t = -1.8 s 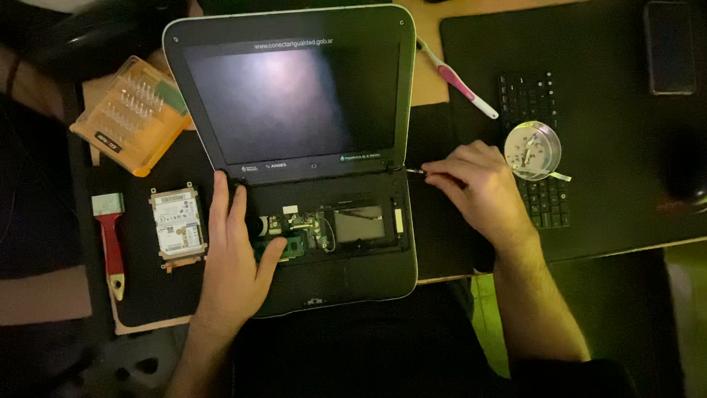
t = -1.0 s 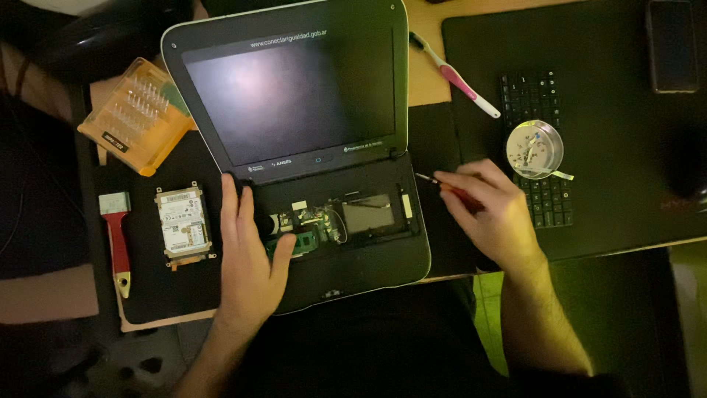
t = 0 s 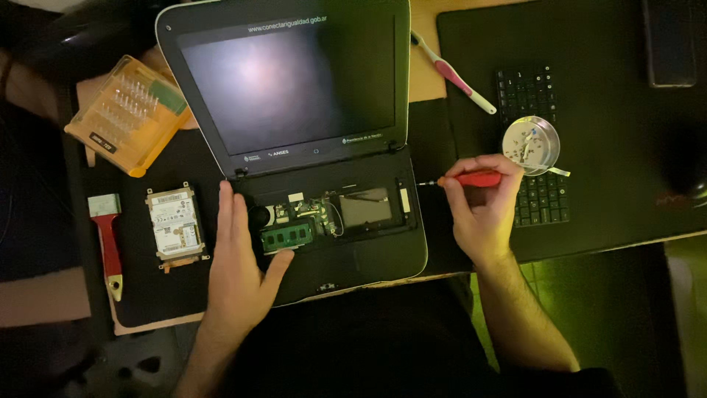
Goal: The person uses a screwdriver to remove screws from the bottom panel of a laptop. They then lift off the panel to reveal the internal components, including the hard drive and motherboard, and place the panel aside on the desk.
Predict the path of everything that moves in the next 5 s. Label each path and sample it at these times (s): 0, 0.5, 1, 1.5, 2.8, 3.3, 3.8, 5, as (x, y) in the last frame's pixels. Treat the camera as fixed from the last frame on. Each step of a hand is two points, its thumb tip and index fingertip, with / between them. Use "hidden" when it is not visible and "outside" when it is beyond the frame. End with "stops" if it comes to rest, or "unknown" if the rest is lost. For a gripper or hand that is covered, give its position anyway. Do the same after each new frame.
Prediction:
red-orange screwdriver: (462, 180) (456, 183) (461, 184) (475, 201) (460, 190) (458, 187) (428, 191) (436, 225)
left hand: (286, 249)/(238, 195) (293, 251)/(242, 195) (291, 253)/(241, 196) (314, 296)/(253, 199) (316, 307)/(274, 209) (315, 305)/(276, 210) (321, 292)/(280, 218) (320, 286)/(277, 205)
right hand: (451, 179)/(480, 164) (436, 189)/(455, 174) (445, 185)/(468, 181) (457, 203)/(499, 180) (437, 188)/(462, 183) (436, 187)/(455, 184) (433, 195)/(426, 189) (444, 230)/(438, 224)

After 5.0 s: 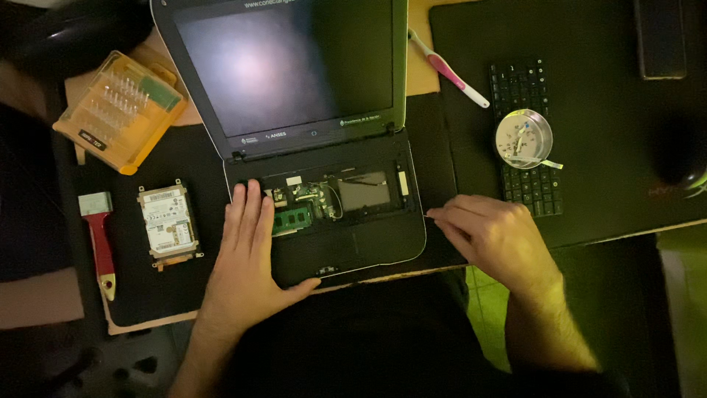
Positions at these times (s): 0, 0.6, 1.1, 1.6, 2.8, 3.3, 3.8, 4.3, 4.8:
red-orange screwdriver: (430, 217) (431, 218) (432, 219) (433, 244) hidden hidden hidden hidden hidden
right hand: (438, 221)/(432, 216) (439, 226)/(432, 236) (434, 225)/(428, 219) (442, 251)/(435, 244) (465, 251)/(444, 246) (459, 252)/(446, 250) (448, 263)/(432, 260) (469, 262)/(437, 245) (429, 257)/(430, 248)

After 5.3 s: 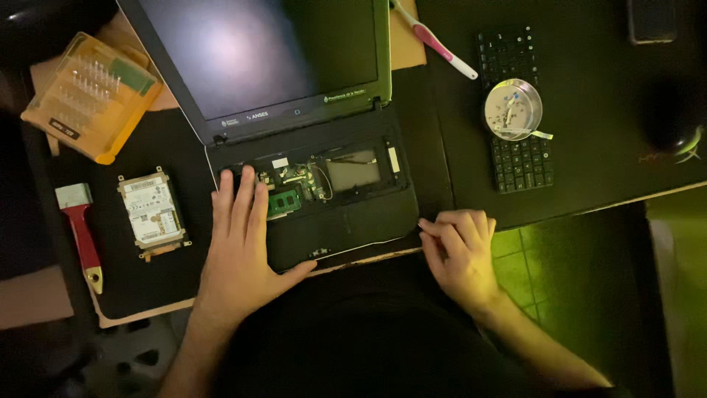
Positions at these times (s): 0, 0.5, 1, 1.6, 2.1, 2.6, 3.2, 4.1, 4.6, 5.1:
red-orange screwdriver: hidden (427, 227) (450, 257) (437, 263) (423, 269) (416, 277) (418, 278) (413, 284) (416, 280) (412, 277)
black laptop cover panel: (313, 188) (313, 188) (332, 188) (323, 184) stops
left hand: (314, 261)/(265, 183) (314, 263)/(266, 184) (301, 277)/(275, 210) (288, 265)/(259, 213) stops
right hand: (425, 230)/(424, 225) (433, 235)/(432, 230) (426, 264)/(433, 248) (415, 265)/(423, 268) (399, 263)/(419, 262) (394, 264)/(409, 265) (402, 272)/(411, 272) (394, 271)/(403, 268) (391, 262)/(415, 271) (385, 263)/(389, 254)

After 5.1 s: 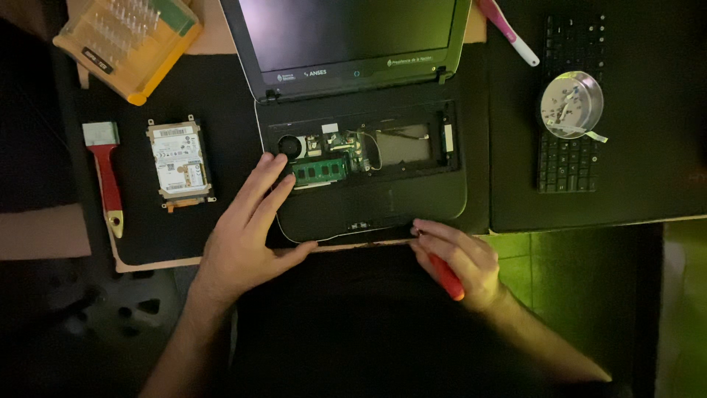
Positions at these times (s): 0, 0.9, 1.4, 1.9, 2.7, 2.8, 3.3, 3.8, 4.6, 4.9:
red-orange screwdriver: (440, 266) (371, 263) (369, 246) (362, 248) (377, 262) (360, 249) (266, 201) (266, 187) (268, 197) (272, 209)
left hand: (315, 242)/(295, 178) (313, 245)/(280, 174) (313, 245)/(278, 175) (314, 244)/(275, 174) (313, 247)/(271, 172) (311, 249)/(271, 172) (311, 252)/(257, 172) (304, 255)/(242, 167) stops
right hand: (412, 249)/(420, 240) (349, 267)/(350, 256) (349, 256)/(359, 244) (344, 259)/(347, 251) (353, 271)/(351, 263) (339, 269)/(338, 248) (262, 226)/(266, 215) (264, 209)/(258, 199) (261, 220)/(267, 207) (262, 231)/(267, 214)

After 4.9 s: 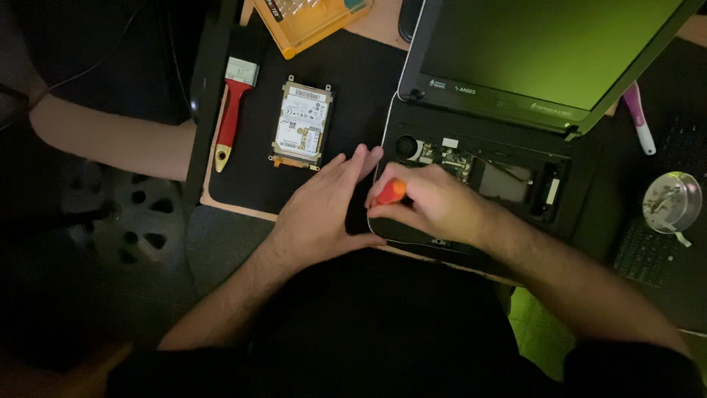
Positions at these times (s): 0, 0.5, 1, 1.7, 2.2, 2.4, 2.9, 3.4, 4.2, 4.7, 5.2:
red-orange screwdriver: (387, 196) (339, 194) (337, 188) (594, 194) (588, 194) stops
black laptop cover panel: (470, 180) (470, 180) (470, 180) (470, 180) (470, 180) (471, 185) (470, 188) (473, 192) (486, 206) (498, 209) (492, 205)
left hand: (382, 248)/(365, 144) (380, 250)/(357, 152) (387, 244)/(309, 144) (385, 239)/(364, 168) (386, 238)/(366, 172) (387, 238)/(369, 172) (382, 244)/(366, 168) (386, 243)/(376, 175) (382, 229)/(376, 182) (397, 232)/(409, 206) (386, 225)/(395, 198)
right hand: (364, 213)/(375, 198) (342, 217)/(344, 186) (338, 209)/(343, 198) (578, 202)/(599, 180) (474, 263)/(496, 198) (475, 260)/(492, 199) (472, 268)/(488, 210) (477, 269)/(492, 205) (474, 283)/(501, 231) (481, 275)/(514, 231) (586, 260)/(650, 238)

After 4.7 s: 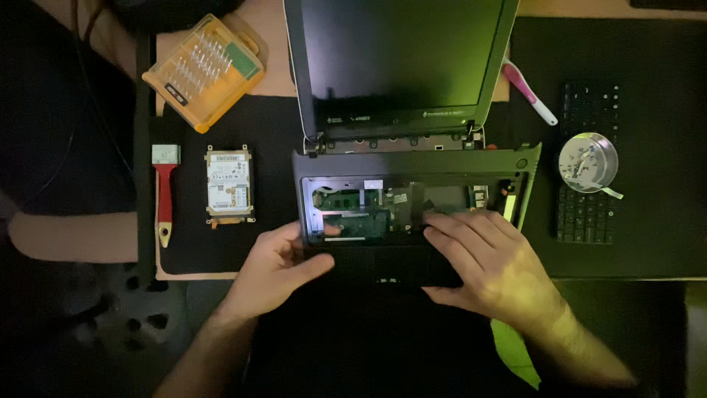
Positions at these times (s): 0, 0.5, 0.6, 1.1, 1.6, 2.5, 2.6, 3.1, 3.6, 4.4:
black laptop cover panel: (411, 217) (410, 213) (409, 214) (409, 280) (409, 198) (174, 94) (173, 92) (190, 98) (192, 98) (186, 92)
left hand: (332, 261)/(338, 234) (326, 255)/(330, 228) (326, 255)/(328, 226) (339, 246)/(343, 250) (310, 251)/(318, 238) (111, 161)/(129, 147) (109, 152)/(127, 140) (135, 150)/(151, 135) (151, 157)/(141, 141) (321, 228)/(311, 211)
right hand: (415, 281)/(428, 233) (505, 242)/(553, 207) (487, 247)/(501, 229) (485, 237)/(496, 244) (504, 233)/(512, 210) (458, 237)/(447, 227) (455, 236)/(445, 229) (487, 214)/(481, 216) (492, 213)/(491, 211) (480, 226)/(490, 212)

